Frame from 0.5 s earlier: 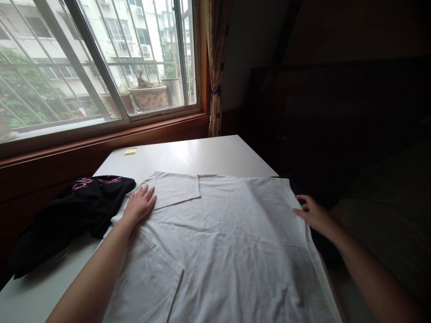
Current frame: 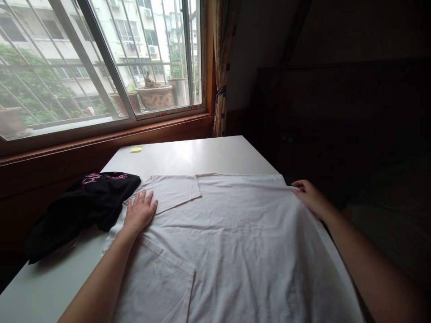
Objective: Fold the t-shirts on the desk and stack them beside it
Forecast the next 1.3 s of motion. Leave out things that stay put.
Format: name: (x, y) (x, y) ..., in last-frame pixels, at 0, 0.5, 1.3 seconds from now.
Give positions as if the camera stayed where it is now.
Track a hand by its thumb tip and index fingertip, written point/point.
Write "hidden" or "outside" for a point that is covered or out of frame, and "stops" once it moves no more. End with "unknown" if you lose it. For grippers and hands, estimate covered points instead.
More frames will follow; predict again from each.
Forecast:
left hand: (155, 201)/(152, 192) (150, 209)/(146, 199) (153, 195)/(148, 187)

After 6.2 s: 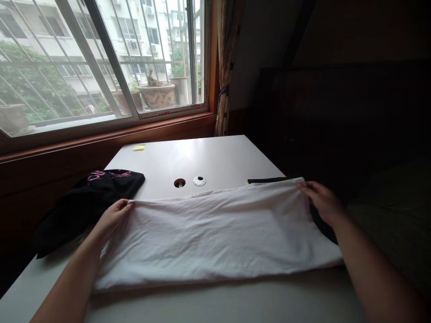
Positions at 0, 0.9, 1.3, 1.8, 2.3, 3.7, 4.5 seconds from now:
left hand: (137, 203)/(134, 205) (140, 199)/(138, 199) (139, 201)/(138, 199) (140, 197)/(141, 192) (194, 211)/(193, 195) (206, 215)/(207, 199) (147, 221)/(148, 206)

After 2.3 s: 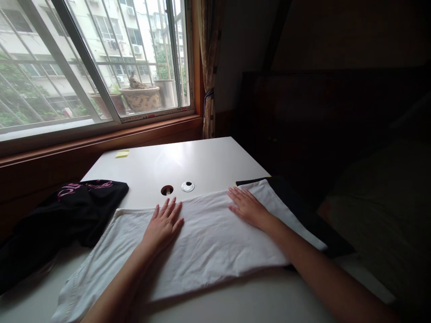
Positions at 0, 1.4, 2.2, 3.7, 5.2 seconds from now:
left hand: (182, 220)/(181, 203) (195, 223)/(196, 205) (131, 236)/(132, 218) (192, 252)/(195, 229) (134, 238)/(132, 220)
right hand: (231, 205)/(227, 192) (237, 202)/(232, 191) (259, 203)/(257, 192) (200, 256)/(197, 231) unknown

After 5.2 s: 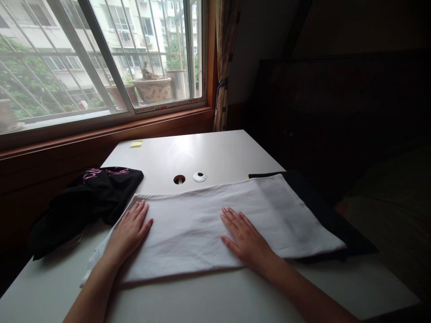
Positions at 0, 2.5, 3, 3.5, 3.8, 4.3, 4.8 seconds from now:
white t-shirt: (205, 230) (204, 231) (163, 240) (170, 242) (200, 243) (205, 243) (208, 246)
left hand: (150, 221)/(148, 205) (116, 229)/(115, 216) (114, 229)/(116, 216) (118, 234)/(117, 218) (133, 254)/(142, 241) (168, 223)/(171, 217) (177, 213)/(173, 216)

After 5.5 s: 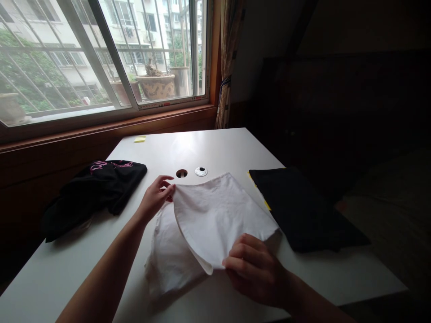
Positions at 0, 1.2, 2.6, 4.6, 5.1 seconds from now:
white t-shirt: (209, 229) (194, 232) stops
left hand: (177, 185)/(175, 180) (177, 207)/(180, 195) (174, 210)/(171, 194) unknown
right hand: (231, 267)/(224, 270) (209, 222)/(201, 208) (214, 190)/(214, 178) unknown

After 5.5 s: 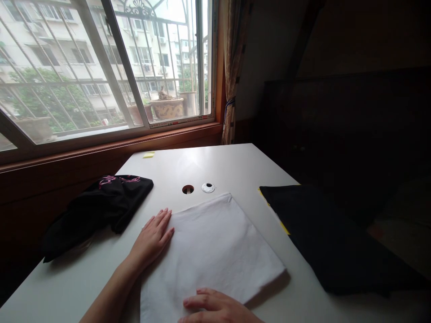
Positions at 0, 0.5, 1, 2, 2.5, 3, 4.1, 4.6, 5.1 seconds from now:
white t-shirt: (207, 255) (207, 255) (207, 255) (190, 258) (207, 267) (223, 263) (221, 258) (249, 265) (355, 252)

